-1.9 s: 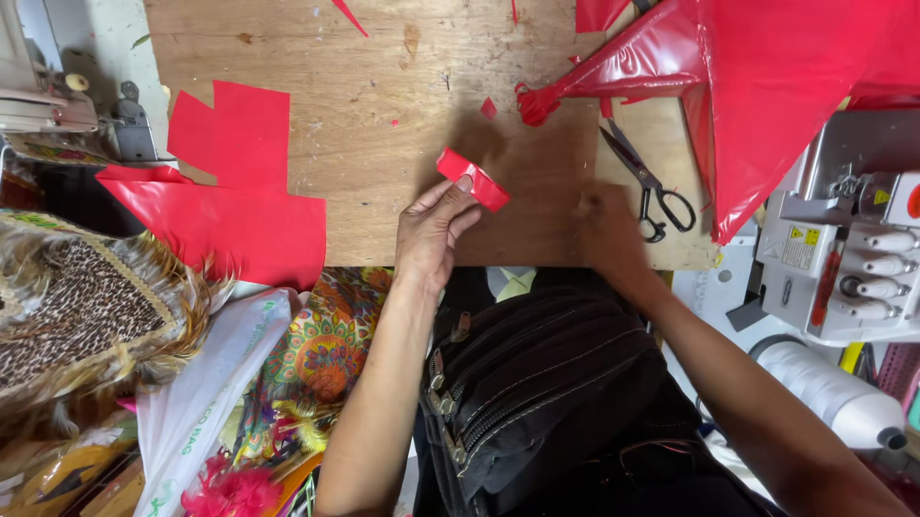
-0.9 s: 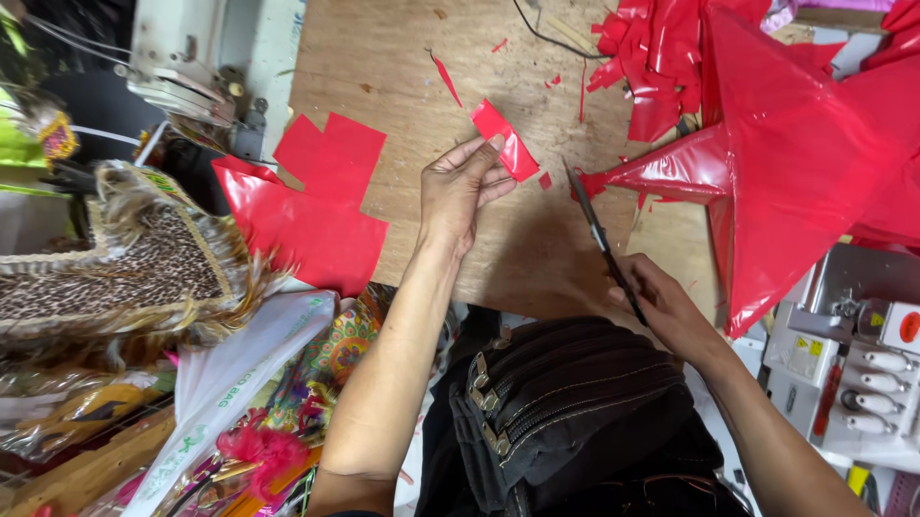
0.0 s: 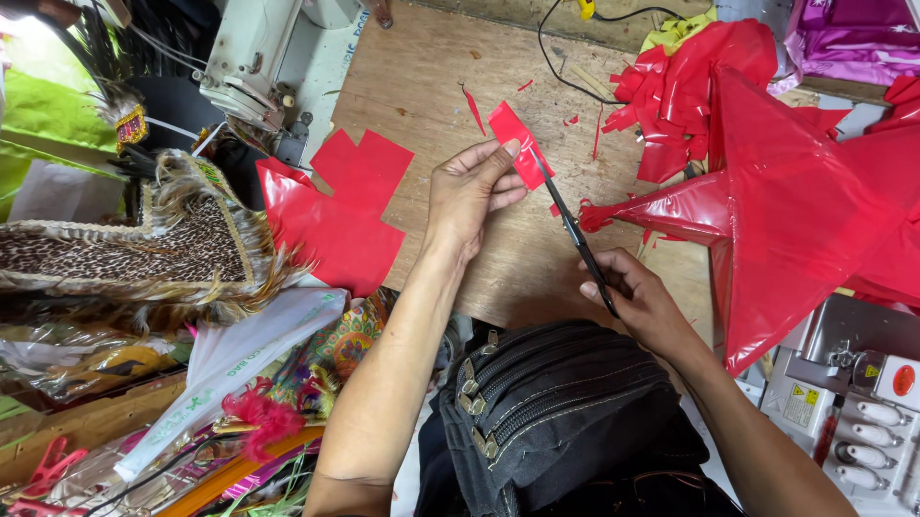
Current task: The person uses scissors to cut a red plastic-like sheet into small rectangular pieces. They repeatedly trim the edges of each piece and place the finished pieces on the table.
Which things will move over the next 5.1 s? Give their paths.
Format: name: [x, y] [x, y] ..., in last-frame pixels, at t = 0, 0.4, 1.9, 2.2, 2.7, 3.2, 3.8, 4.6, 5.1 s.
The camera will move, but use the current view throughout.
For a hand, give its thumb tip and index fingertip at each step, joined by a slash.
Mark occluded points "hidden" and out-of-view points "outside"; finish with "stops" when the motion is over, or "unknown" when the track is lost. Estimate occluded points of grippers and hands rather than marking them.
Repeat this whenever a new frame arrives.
left hand: [517, 145]/[513, 146] [517, 142]/[513, 143] [525, 141]/[523, 142] [526, 141]/[524, 142] [532, 147]/[529, 148] [531, 146]/[529, 145] [526, 149]/[523, 148] [531, 136]/[526, 133] [534, 134]/[529, 131]

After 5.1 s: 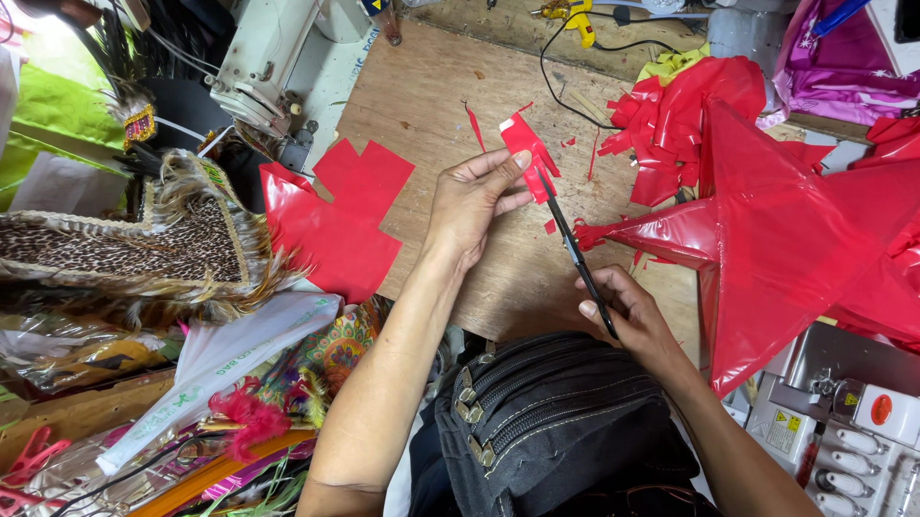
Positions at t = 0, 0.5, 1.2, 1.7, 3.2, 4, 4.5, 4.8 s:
folded red plastic strip: [529, 158] [527, 157] [527, 156] [533, 156] [531, 139] stops

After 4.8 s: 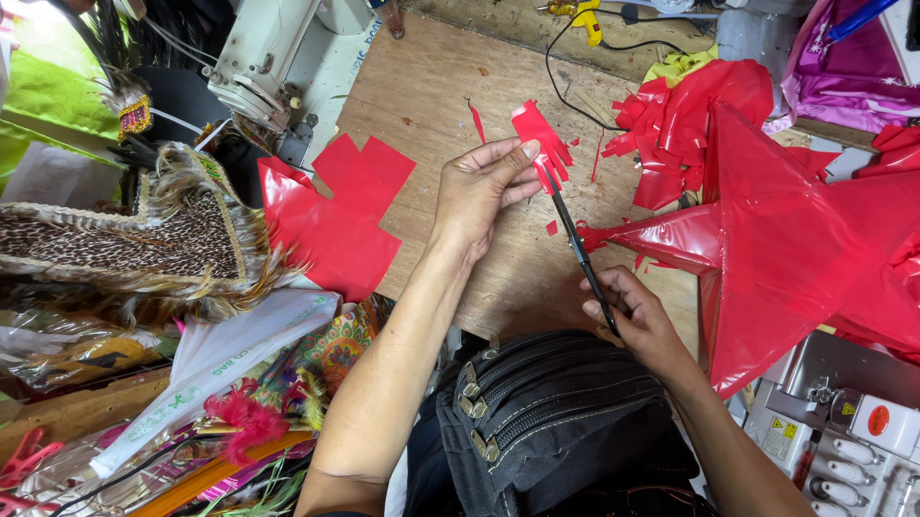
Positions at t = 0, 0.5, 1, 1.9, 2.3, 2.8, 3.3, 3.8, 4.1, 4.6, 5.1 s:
black scissors: [578, 247] [578, 247] [582, 248] [585, 249] [584, 249] [582, 251] [579, 250] [610, 302] stops
folded red plastic strip: [542, 142] [541, 145] [553, 154] [553, 163] [551, 168] [553, 170] [550, 173] [525, 179] [549, 199] [580, 242] [591, 258]
left hand: [536, 146]/[528, 143] [537, 147]/[529, 146] [542, 156]/[538, 155] [544, 164]/[540, 162] [537, 162]/[534, 162] [537, 166]/[534, 165] [537, 171]/[533, 169] [507, 179]/[508, 175] [535, 197]/[533, 190] [579, 218]/[582, 210] [582, 233]/[581, 234]
right hand: [586, 307]/[582, 288] [585, 309]/[585, 289] [589, 308]/[586, 288] [592, 305]/[592, 289] [592, 307]/[594, 292] [588, 311]/[589, 294] [587, 313]/[586, 298] [623, 342]/[637, 319] [624, 308]/[621, 291] [589, 224]/[583, 224] [590, 239]/[593, 236]

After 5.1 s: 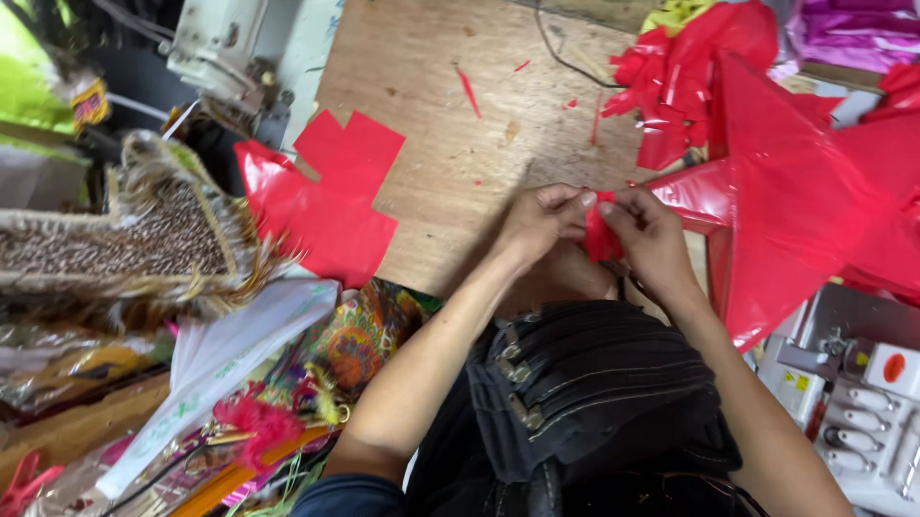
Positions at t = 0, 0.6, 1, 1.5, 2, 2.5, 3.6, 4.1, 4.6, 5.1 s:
folded red plastic strip: [601, 225] [563, 132] [559, 102] [551, 165] stops
rectangular red plastic sheet: [364, 158] [364, 158] [364, 158] [364, 158] [365, 149] [449, 121] [683, 184] [672, 184] [655, 212] [641, 187]
small notched red plastic piece: [319, 141] [319, 141] [319, 141] [319, 141] [323, 125] [363, 208] [438, 165] stops
left hand: [595, 201]/[593, 201] [570, 189]/[565, 188] [550, 176]/[547, 174] [355, 141]/[357, 142] [311, 140]/[305, 143] [425, 122]/[415, 155] [593, 159]/[634, 167] [615, 173]/[606, 145] [615, 190]/[606, 153] [599, 158]/[590, 154]
right hand: [604, 206]/[607, 203] [591, 179]/[585, 183] [614, 172]/[620, 158] [661, 261]/[674, 254] [673, 294]/[685, 289] [597, 283]/[592, 280] [736, 131]/[671, 120] [652, 169]/[654, 168] [620, 213]/[619, 206] [622, 193]/[617, 181]

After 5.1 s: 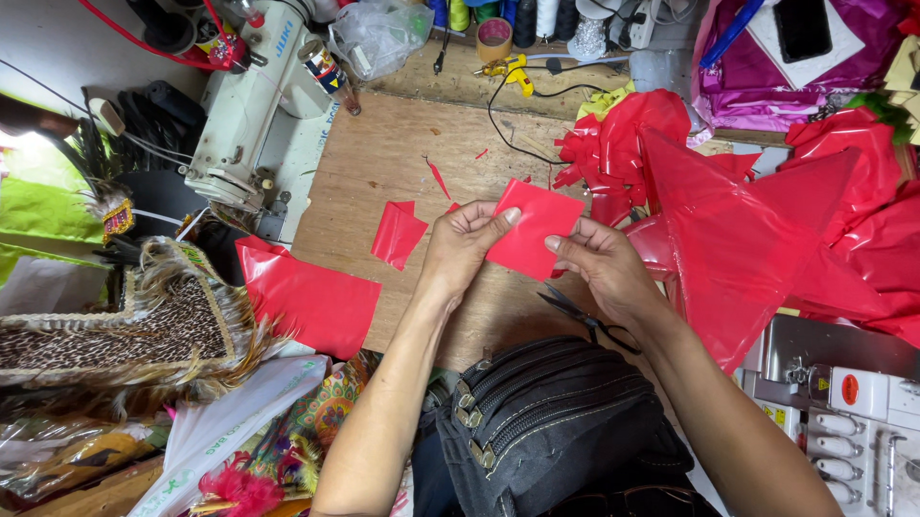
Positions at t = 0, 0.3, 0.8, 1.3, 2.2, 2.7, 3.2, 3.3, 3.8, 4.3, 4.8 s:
rectangular red plastic sheet: [533, 230] [532, 236] [540, 232] [550, 231] [553, 251] [555, 250] [553, 245] [557, 250] [554, 250] [537, 211] [540, 231]
left hand: [522, 214]/[518, 212] [516, 227]/[514, 227] [521, 230]/[515, 234] [522, 231]/[524, 219] [524, 249]/[532, 211] [530, 248]/[532, 243] [528, 243]/[529, 242] [531, 249]/[533, 245] [524, 231]/[554, 261] [531, 226]/[530, 222] [531, 234]/[525, 232]
right hand: [544, 240]/[541, 231] [540, 243]/[543, 243] [553, 235]/[557, 236] [569, 239]/[566, 220] [567, 245]/[559, 219] [557, 252]/[557, 243] [573, 246]/[575, 222] [565, 253]/[566, 223] [561, 249]/[561, 242] [542, 250]/[542, 229] [565, 233]/[571, 232]

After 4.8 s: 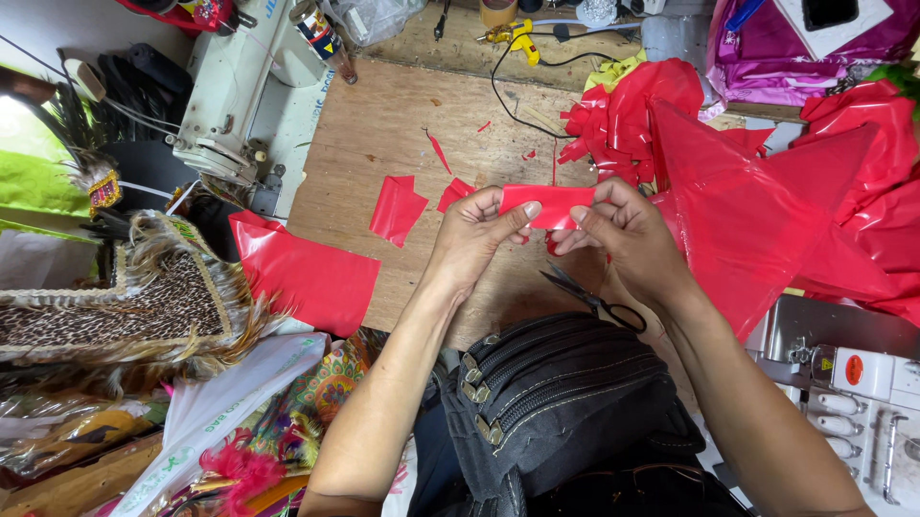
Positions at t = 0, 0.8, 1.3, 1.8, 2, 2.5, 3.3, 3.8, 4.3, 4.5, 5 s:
black scissors: [594, 302] [594, 302] [594, 302] [594, 302] [594, 302] [593, 301] [593, 300] [592, 301] [588, 252] stops
rectangular red plastic sheet: [548, 207] [559, 233] [546, 231] [541, 232] [543, 234] [539, 218] [493, 186] [492, 184] [485, 148] [491, 148] [498, 153]
left hand: [539, 209]/[533, 207] [528, 245]/[545, 232] [514, 249]/[545, 240] [545, 237]/[548, 234] [549, 239]/[548, 238] [545, 211]/[542, 208] [485, 181]/[483, 187] [482, 179]/[481, 184] [476, 139]/[476, 147] [488, 137]/[486, 144] [501, 137]/[495, 148]
right hand: [575, 209]/[581, 207] [600, 224]/[583, 220] [584, 233]/[570, 222] [573, 238]/[572, 199] [565, 236]/[558, 226] [559, 227]/[557, 230] [599, 321]/[608, 298] [597, 319]/[599, 299] [605, 308]/[595, 251] [604, 316]/[592, 262] [599, 320]/[598, 265]

